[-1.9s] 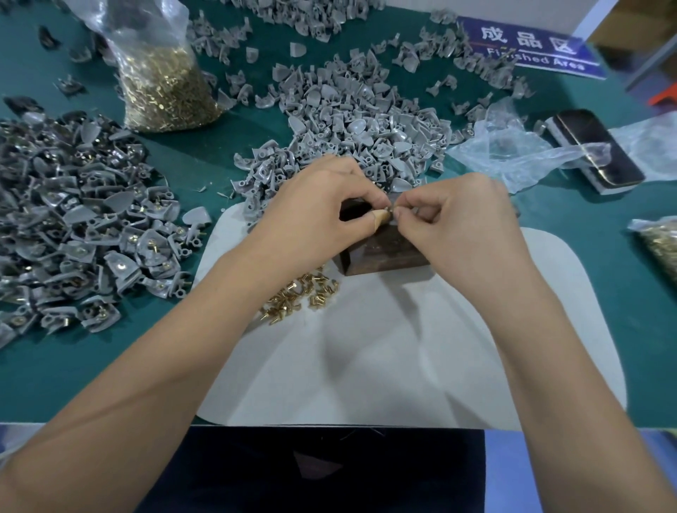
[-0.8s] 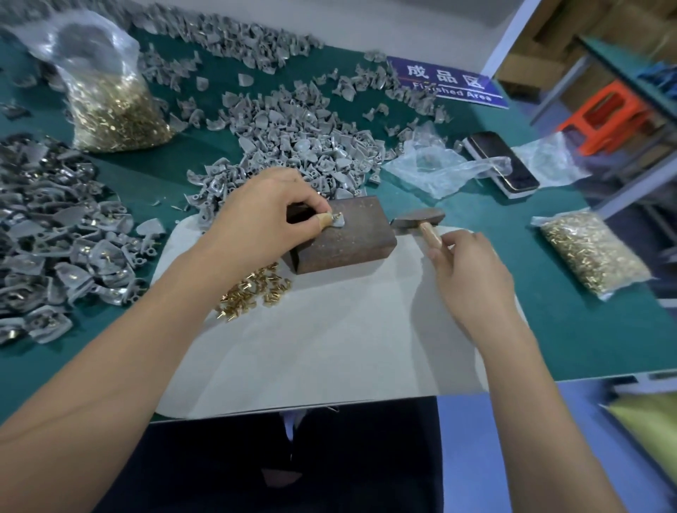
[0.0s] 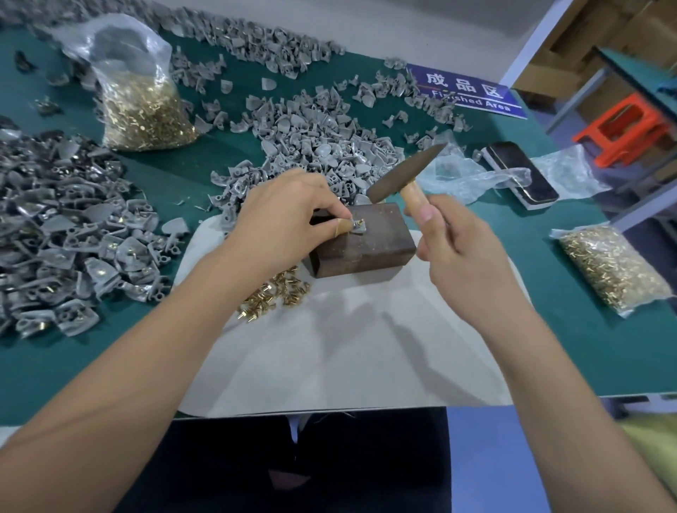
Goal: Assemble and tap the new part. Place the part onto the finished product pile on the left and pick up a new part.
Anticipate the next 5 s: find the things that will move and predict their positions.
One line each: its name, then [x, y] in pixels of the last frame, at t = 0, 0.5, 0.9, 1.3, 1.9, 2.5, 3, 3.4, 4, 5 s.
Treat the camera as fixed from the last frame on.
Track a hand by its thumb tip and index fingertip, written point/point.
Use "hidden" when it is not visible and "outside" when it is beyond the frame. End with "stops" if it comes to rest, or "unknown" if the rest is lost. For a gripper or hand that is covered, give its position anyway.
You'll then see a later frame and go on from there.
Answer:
hammer with wooden handle: [415, 197] [406, 207] [437, 178] [395, 217] [399, 211] [410, 196] [454, 237] [452, 242] [449, 248] [449, 248]
small grey plastic part: [358, 226] [356, 225] [355, 226] [355, 226] [355, 226] [354, 226] [356, 220] [361, 221] [245, 217] hidden
left hand: [354, 220]/[354, 216] [352, 220]/[352, 215] [352, 220]/[351, 216] [351, 219]/[349, 215] [351, 219]/[349, 214] [349, 218]/[348, 215] [350, 217]/[346, 213] [354, 218]/[352, 213] [238, 215]/[235, 211] [24, 226]/[37, 222]
right hand: [423, 206]/[415, 233] [419, 212]/[415, 238] [449, 195]/[427, 208] [409, 221]/[401, 241] [417, 214]/[414, 237] [423, 208]/[421, 235] [466, 258]/[457, 237] [393, 221]/[389, 214] [257, 212]/[254, 213] [133, 210]/[119, 215]

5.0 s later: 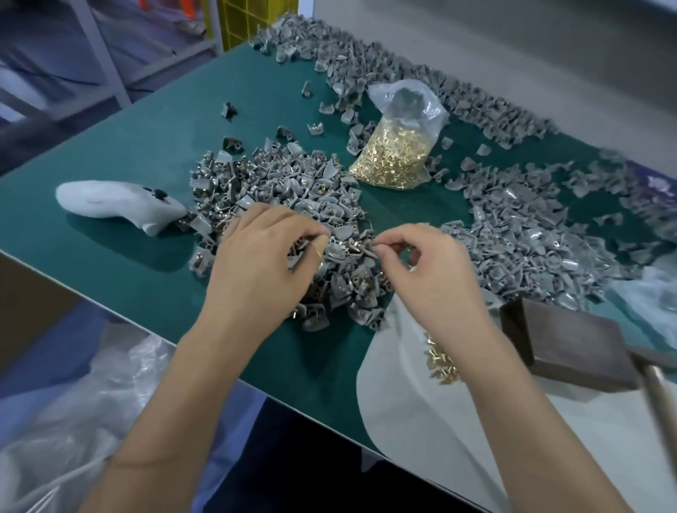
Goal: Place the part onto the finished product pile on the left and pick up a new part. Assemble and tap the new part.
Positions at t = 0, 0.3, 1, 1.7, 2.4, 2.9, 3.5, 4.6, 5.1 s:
small grey plastic part: hidden hidden hidden [462, 272] [453, 275] [480, 273] [613, 331] [569, 330] [570, 328]
left hand: [320, 237]/[323, 234] [416, 264]/[417, 258] [456, 286]/[457, 270] [468, 271]/[464, 262] [437, 280]/[461, 268] [476, 280]/[474, 271] [619, 341]/[573, 351] [564, 330]/[561, 323] [572, 333]/[565, 326]
right hand: [384, 246]/[373, 246] [488, 266]/[477, 263] [524, 290]/[513, 287] [453, 320]/[449, 309] [455, 322]/[451, 322] [534, 295]/[527, 282] [619, 331]/[623, 328] [583, 330]/[578, 328] [589, 319]/[568, 317]

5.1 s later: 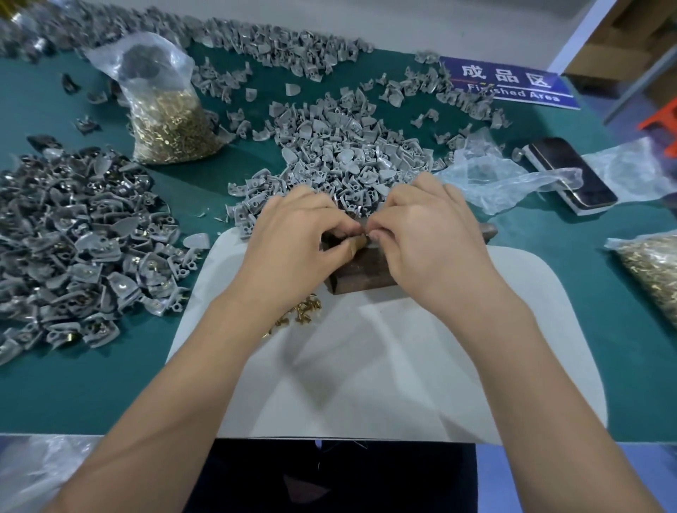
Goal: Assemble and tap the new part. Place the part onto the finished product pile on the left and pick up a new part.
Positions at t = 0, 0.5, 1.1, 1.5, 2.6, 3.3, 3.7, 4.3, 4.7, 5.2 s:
hammer with wooden handle: [488, 235] [488, 235] [488, 257] [493, 240] [426, 223] [416, 231] [483, 251] [483, 268] stops
small grey plastic part: [365, 235] [368, 239] [372, 240] [372, 241] [373, 242] [370, 242] [372, 242] [312, 233] [149, 241] hidden
left hand: [366, 239]/[362, 235] [365, 239]/[364, 233] [367, 239]/[367, 232] [366, 240]/[366, 231] [367, 240]/[363, 235] [369, 239]/[364, 232] [369, 238]/[367, 230] [301, 229]/[305, 227] [131, 244]/[131, 230] [204, 232]/[214, 215]
right hand: [372, 220]/[364, 225] [377, 229]/[368, 237] [478, 219]/[465, 226] [506, 247]/[496, 268] [442, 223]/[435, 249] [428, 223]/[427, 255] [497, 271]/[481, 244] [323, 227]/[315, 224] [165, 243]/[160, 246] [284, 242]/[283, 241]

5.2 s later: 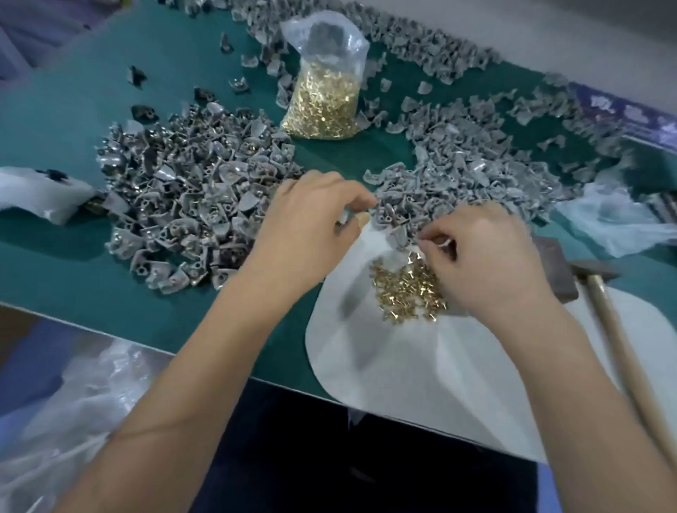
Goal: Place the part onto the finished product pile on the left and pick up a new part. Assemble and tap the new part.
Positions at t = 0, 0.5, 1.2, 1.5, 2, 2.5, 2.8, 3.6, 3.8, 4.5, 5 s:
small grey plastic part: hidden hidden [404, 253] [408, 242] [504, 231] [570, 223] [558, 222] [522, 250] stops
left hand: [360, 213]/[372, 200] [399, 202]/[416, 189] [406, 258]/[415, 245] [410, 247]/[415, 234] [503, 235]/[501, 237] [580, 227]/[576, 229] [542, 232]/[556, 216] [522, 246]/[521, 240] [525, 247]/[521, 240] [521, 247]/[517, 241] [518, 247]/[514, 241]
right hand: [425, 239]/[419, 237] [420, 247]/[412, 247] [506, 235]/[496, 250] [475, 253]/[477, 258] [606, 229]/[567, 242] [579, 228]/[574, 224] [577, 231]/[581, 215] [529, 246]/[530, 240] [527, 246]/[527, 240] [527, 246]/[526, 240] [528, 239]/[517, 244]

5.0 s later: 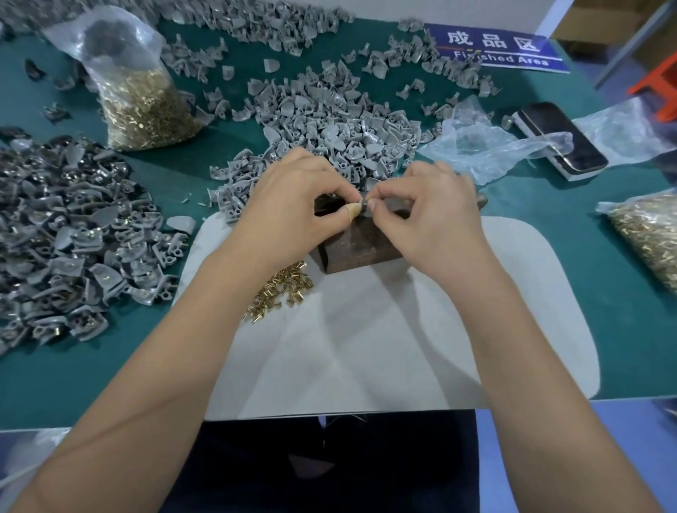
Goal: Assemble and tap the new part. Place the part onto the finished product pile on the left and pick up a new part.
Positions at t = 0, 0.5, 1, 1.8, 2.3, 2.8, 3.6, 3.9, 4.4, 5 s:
hammer with wooden handle: [481, 204] [481, 204] [481, 204] [433, 187] [408, 192] [406, 189] [475, 198] [469, 216] [471, 224] [471, 224]
small grey plastic part: [366, 207] [364, 205] [362, 208] [369, 206] [368, 208] [364, 207] [366, 207] [367, 208] [170, 209] hidden
left hand: [360, 205]/[359, 199] [360, 203]/[359, 198] [360, 206]/[358, 200] [360, 205]/[358, 202] [357, 207]/[358, 201] [357, 205]/[356, 203] [357, 201]/[355, 200] [358, 202]/[356, 199] [152, 217]/[151, 213] [176, 212]/[179, 203]
right hand: [369, 194]/[363, 202] [374, 201]/[365, 209] [374, 200]/[362, 199] [442, 192]/[433, 205] [425, 198]/[419, 225] [426, 197]/[423, 218] [487, 224]/[479, 197] [477, 225]/[473, 211] [248, 220]/[242, 214] [235, 212]/[240, 184]

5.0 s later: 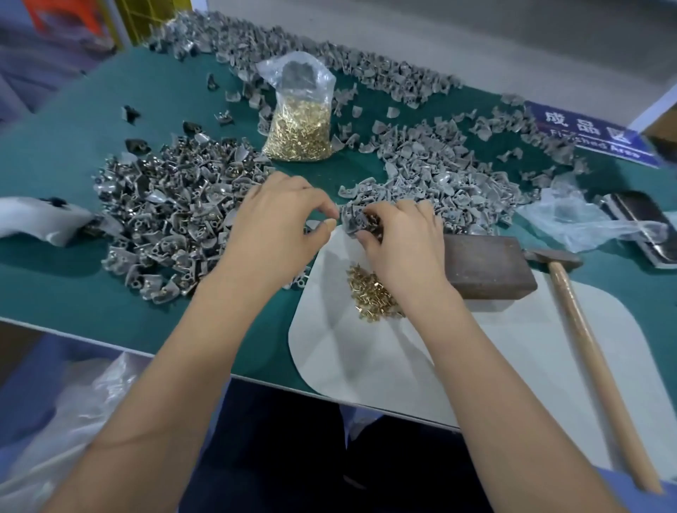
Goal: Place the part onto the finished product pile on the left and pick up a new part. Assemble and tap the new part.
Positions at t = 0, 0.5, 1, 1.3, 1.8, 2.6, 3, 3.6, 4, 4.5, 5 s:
small grey plastic part: hidden hidden [350, 205] [348, 203] [403, 230] [502, 223] [497, 235] [479, 250] stops
left hand: [331, 217]/[333, 211] [351, 220]/[358, 203] [341, 213]/[358, 192] [343, 205]/[358, 189] [399, 226]/[409, 217] [494, 219]/[503, 217] [489, 239]/[494, 230] [478, 240]/[475, 237] [472, 244]/[471, 235] [476, 248]/[474, 243] [476, 247]/[472, 243]
right hand: [362, 228]/[369, 206] [386, 257]/[385, 255] [356, 261]/[344, 258] [363, 267]/[352, 265] [458, 245]/[453, 238] [512, 227]/[514, 214] [505, 239]/[508, 229] [506, 242]/[510, 233] [478, 242]/[483, 230] [482, 246]/[485, 236] [486, 245]/[484, 236]

